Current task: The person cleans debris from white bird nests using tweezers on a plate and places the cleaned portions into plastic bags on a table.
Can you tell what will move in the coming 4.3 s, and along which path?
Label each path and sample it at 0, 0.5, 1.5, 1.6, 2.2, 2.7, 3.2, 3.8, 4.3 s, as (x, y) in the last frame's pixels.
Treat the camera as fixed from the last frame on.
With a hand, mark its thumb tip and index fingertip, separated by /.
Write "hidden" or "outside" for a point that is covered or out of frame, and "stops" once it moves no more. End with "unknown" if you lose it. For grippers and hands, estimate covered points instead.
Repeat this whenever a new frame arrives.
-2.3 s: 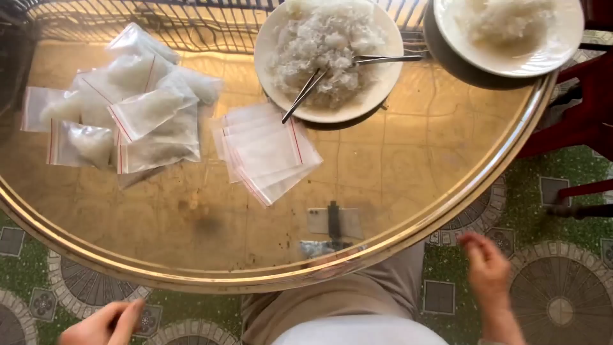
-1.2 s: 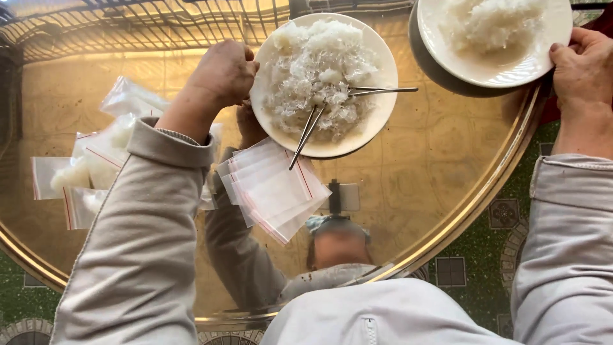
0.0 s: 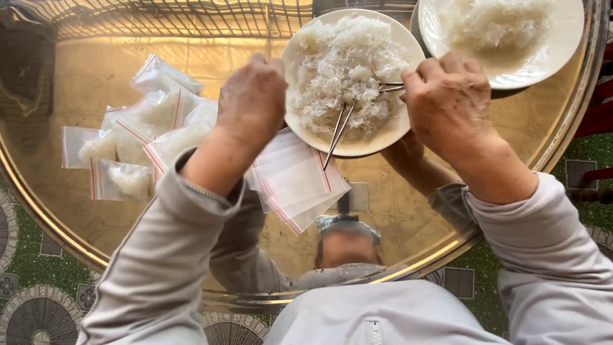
metal tweezers: (337, 136) (343, 119) (236, 66) (238, 67) (243, 69) (251, 55) (258, 50) (259, 56) (302, 74)
metal tweezers: (396, 86) (423, 91) (336, 41) (335, 40) (333, 39) (354, 30) (349, 34) (364, 35) (419, 60)
small white clump of bird nest: (307, 38) (307, 38) (307, 38) (307, 38) (307, 38) (307, 38) (311, 39) (334, 42) (382, 65)
left hand: (272, 84)/(271, 97) (314, 141)/(328, 145) (209, 77)/(214, 54) (216, 82)/(220, 59) (211, 77)/(225, 65) (221, 67)/(231, 50) (239, 52)/(245, 50) (238, 54)/(244, 48) (285, 76)/(287, 64)
right hand: (410, 83)/(416, 77) (452, 84)/(471, 116) (352, 29)/(358, 45) (345, 31)/(354, 41) (340, 28)/(354, 45) (352, 35)/(376, 31) (345, 35)/(366, 33) (364, 28)/(378, 32) (422, 57)/(432, 58)

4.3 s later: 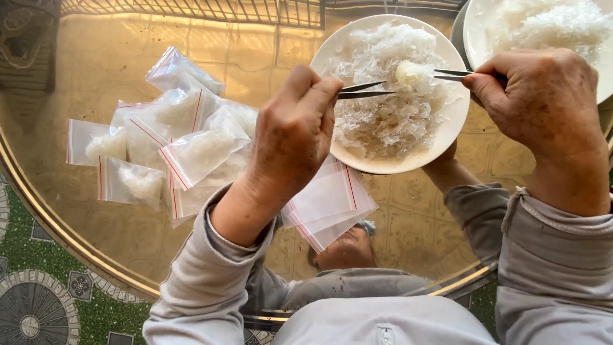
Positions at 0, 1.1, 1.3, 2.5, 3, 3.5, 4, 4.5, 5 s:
metal tweezers: (352, 92) (360, 101) (358, 102) (343, 100) (354, 103) (355, 100) (357, 98) stops
metal tweezers: (460, 76) (440, 94) (437, 93) (424, 92) (420, 95) (422, 98) (441, 96) (439, 101) (428, 99)
small white clump of bird nest: (412, 75) (405, 81) (404, 81) (391, 85) (389, 86) (389, 87) (391, 89) (391, 89) (384, 88)
left hand: (335, 94)/(338, 80) (346, 103)/(332, 109) (341, 105)/(331, 105) (326, 113)/(317, 115) (327, 114)/(336, 107) (331, 100)/(334, 102) (330, 100)/(335, 109) (328, 94)/(329, 94) (328, 103)/(334, 102)
right hand: (470, 76)/(480, 78) (451, 96)/(476, 103) (449, 94)/(475, 108) (435, 87)/(458, 103) (426, 91)/(452, 107) (432, 95)/(456, 106) (449, 101)/(476, 105) (452, 106)/(481, 124) (444, 93)/(466, 117)

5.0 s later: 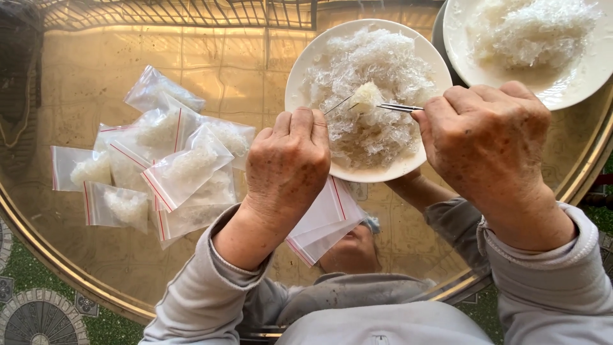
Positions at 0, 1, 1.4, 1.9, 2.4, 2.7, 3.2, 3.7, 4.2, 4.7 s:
metal tweezers: (331, 109) (337, 110) (343, 112) (345, 112) (340, 114) (341, 115) (343, 121) (319, 109) (328, 104) (327, 110)
metal tweezers: (406, 108) (395, 105) (399, 108) (400, 113) (428, 104) (405, 106) (402, 100) (422, 79) (412, 87) (421, 98)
small white clump of bird nest: (366, 96) (363, 92) (366, 93) (368, 92) (366, 92) (365, 93) (362, 92) (379, 64) (370, 73) (363, 87)
left hand: (302, 120)/(309, 119) (313, 118)/(317, 116) (326, 116)/(321, 120) (315, 122)/(322, 117) (311, 127)/(318, 118) (312, 128)/(318, 120) (320, 129)/(323, 139) (289, 121)/(294, 123) (310, 119)/(315, 107) (311, 124)/(312, 118)
right hand: (422, 101)/(445, 126) (407, 99)/(431, 110) (413, 101)/(441, 117) (412, 102)/(436, 128) (439, 100)/(467, 119) (414, 100)/(442, 119) (413, 91)/(434, 117) (437, 79)/(450, 94) (427, 87)/(442, 102) (424, 99)/(433, 91)

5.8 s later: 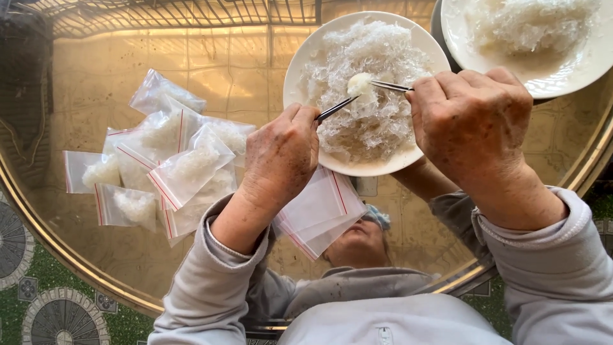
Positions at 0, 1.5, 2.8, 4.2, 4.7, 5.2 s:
right hand: (426, 79)/(437, 108) (420, 89)/(436, 110) (422, 84)/(434, 78) (431, 84)/(425, 104) (435, 90)/(428, 108) (437, 84)/(436, 110)

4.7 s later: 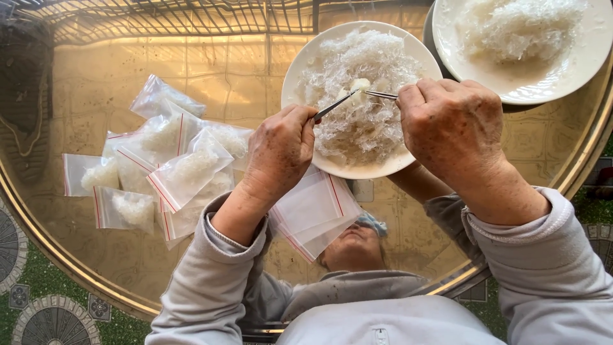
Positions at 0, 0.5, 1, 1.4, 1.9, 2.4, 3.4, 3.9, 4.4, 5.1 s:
metal tweezers: (328, 109) (317, 112) (310, 108) (323, 106) (329, 110) stops
metal tweezers: (387, 96) (394, 94) (404, 91) (386, 91) (380, 93) (379, 95) (388, 92) (386, 96) (398, 86) (383, 99)
left hand: (309, 120)/(316, 115) (300, 120)/(303, 123) (294, 122)/(296, 116) (301, 123)/(304, 116) (303, 122)/(310, 115) (303, 127)/(311, 124) (310, 116)/(307, 120) (305, 117)/(307, 122) (301, 121)/(306, 119) (301, 121)/(306, 128)
right hand: (427, 96)/(421, 113) (429, 90)/(429, 114) (420, 86)/(438, 102) (415, 83)/(403, 81) (413, 87)/(398, 86) (413, 91)/(402, 97) (414, 87)/(411, 93) (410, 88)/(409, 97) (417, 84)/(422, 88) (418, 88)/(412, 106)

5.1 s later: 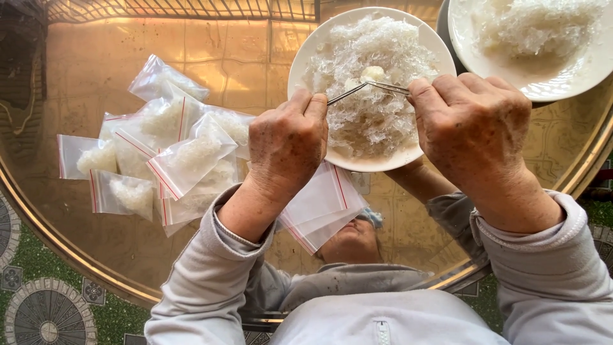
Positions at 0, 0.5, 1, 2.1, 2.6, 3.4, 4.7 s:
metal tweezers: (397, 89) (404, 84) (410, 84) (406, 93) (413, 83) (408, 86) (414, 78)
left hand: (310, 109)/(314, 117) (313, 107)/(316, 115) (309, 112)/(313, 117) (308, 110)/(313, 117) (311, 100)/(310, 106) (319, 107)/(324, 104) (318, 106)/(317, 106)
right hand: (434, 79)/(426, 97) (442, 77)/(436, 95) (436, 79)/(441, 99) (437, 85)/(444, 114) (429, 81)/(438, 90) (429, 85)/(430, 92) (424, 82)/(430, 75)

